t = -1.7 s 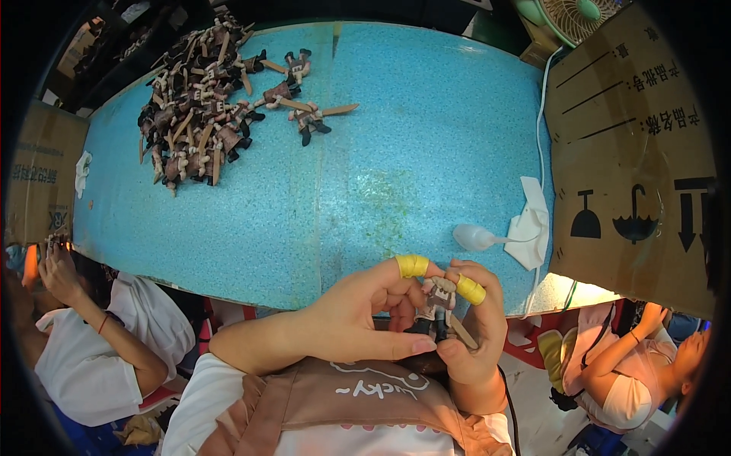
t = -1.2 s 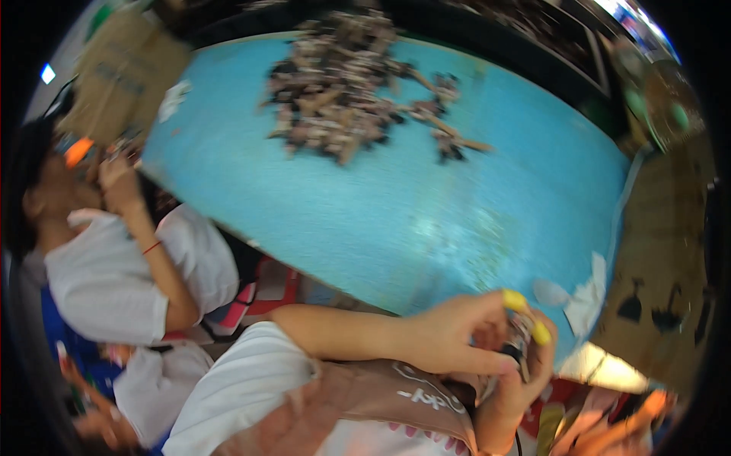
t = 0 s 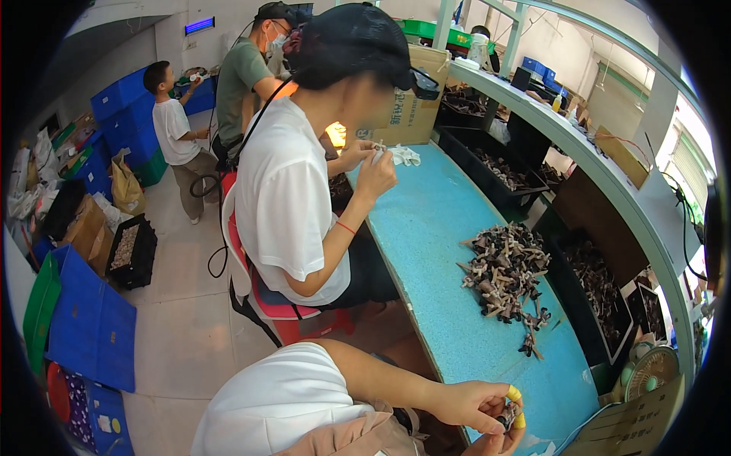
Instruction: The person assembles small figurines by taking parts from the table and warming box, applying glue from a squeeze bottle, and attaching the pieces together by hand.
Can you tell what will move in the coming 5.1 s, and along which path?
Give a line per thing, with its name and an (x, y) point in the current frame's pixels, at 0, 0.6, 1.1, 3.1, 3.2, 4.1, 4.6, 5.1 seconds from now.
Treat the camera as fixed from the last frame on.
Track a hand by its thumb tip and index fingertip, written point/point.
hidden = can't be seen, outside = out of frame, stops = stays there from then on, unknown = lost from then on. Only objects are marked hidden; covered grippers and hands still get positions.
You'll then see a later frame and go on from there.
brown figurine with sword: (506, 415) (512, 428) (505, 408) (494, 426) (498, 422) hidden hidden hidden
brown figurine with sword: (529, 343) (529, 343) (529, 343) (529, 343) (529, 343) (519, 356) (510, 414) (509, 425)
translucent glue squeeze bottle: (528, 440) (528, 440) (528, 440) (528, 440) (528, 440) (516, 445) outside outside
left hand: (500, 430)/(522, 408) (507, 437)/(523, 418) (500, 413)/(514, 399) (498, 424)/(511, 421) (499, 423)/(512, 420) (522, 353)/(529, 331) (508, 410)/(513, 409) (508, 427)/(507, 430)
right hand: (503, 429)/(513, 403) (507, 440)/(516, 422) (500, 418)/(510, 405) (482, 438)/(505, 432) (485, 438)/(508, 431) (510, 447)/(525, 437) outside outside

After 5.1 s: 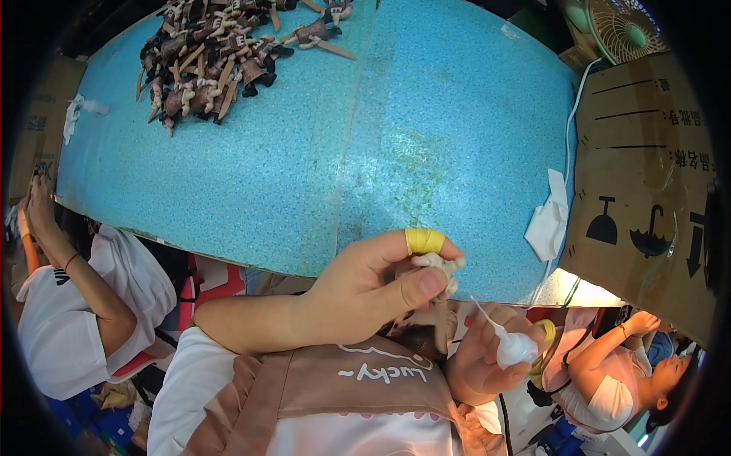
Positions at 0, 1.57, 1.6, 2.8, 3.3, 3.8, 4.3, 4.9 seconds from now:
brown figurine with sword: (436, 274) (432, 272) (431, 272) (428, 273) (425, 265) (427, 263) (432, 264) (425, 250)
translucent glue squeeze bottle: (515, 349) (488, 379) (488, 379) (493, 369) (494, 370) (495, 362) (499, 362) (512, 272)
left hand: (437, 280)/(449, 260) (420, 298)/(442, 260) (420, 297)/(443, 260) (415, 302)/(432, 263) (419, 299)/(435, 249) (422, 295)/(441, 245) (426, 297)/(442, 245) (405, 272)/(411, 219)
right hand: (521, 376)/(534, 328) (478, 412)/(499, 392) (478, 411)/(499, 390) (491, 400)/(507, 380) (494, 398)/(508, 378) (495, 393)/(510, 369) (498, 391)/(514, 368) (497, 278)/(514, 250)

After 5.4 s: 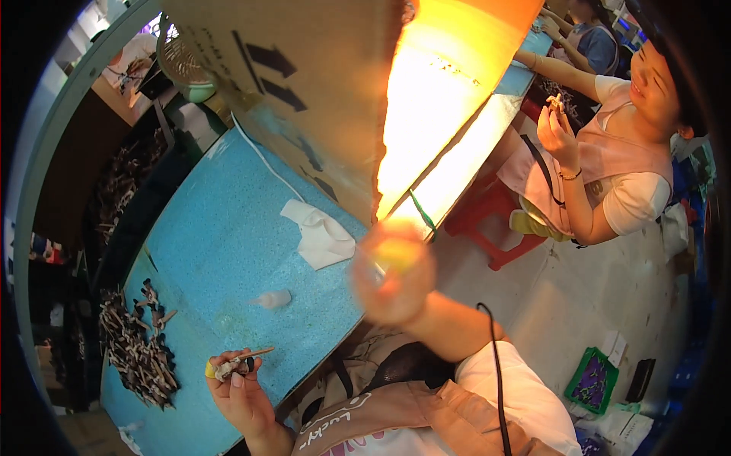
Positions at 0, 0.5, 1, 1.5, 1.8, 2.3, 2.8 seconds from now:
brown figurine with sword: (234, 366) (249, 372) (277, 365) (286, 373) (290, 371) (290, 369) (285, 379)
small beige figurine part: hidden hidden (317, 335) (289, 363) (292, 365) (295, 365) (293, 389)
left hand: (237, 376)/(218, 353) (251, 379)/(231, 355) (288, 377)/(268, 353) (297, 381)/(276, 364) (298, 379)/(280, 361) (298, 376)/(279, 358) (292, 396)/(272, 373)
right hand: (358, 256)/(365, 243) (371, 134)/(373, 134) (323, 338)/(322, 319) (298, 371)/(286, 362) (297, 373)/(289, 365) (303, 375)/(290, 377) (304, 387)/(293, 376)

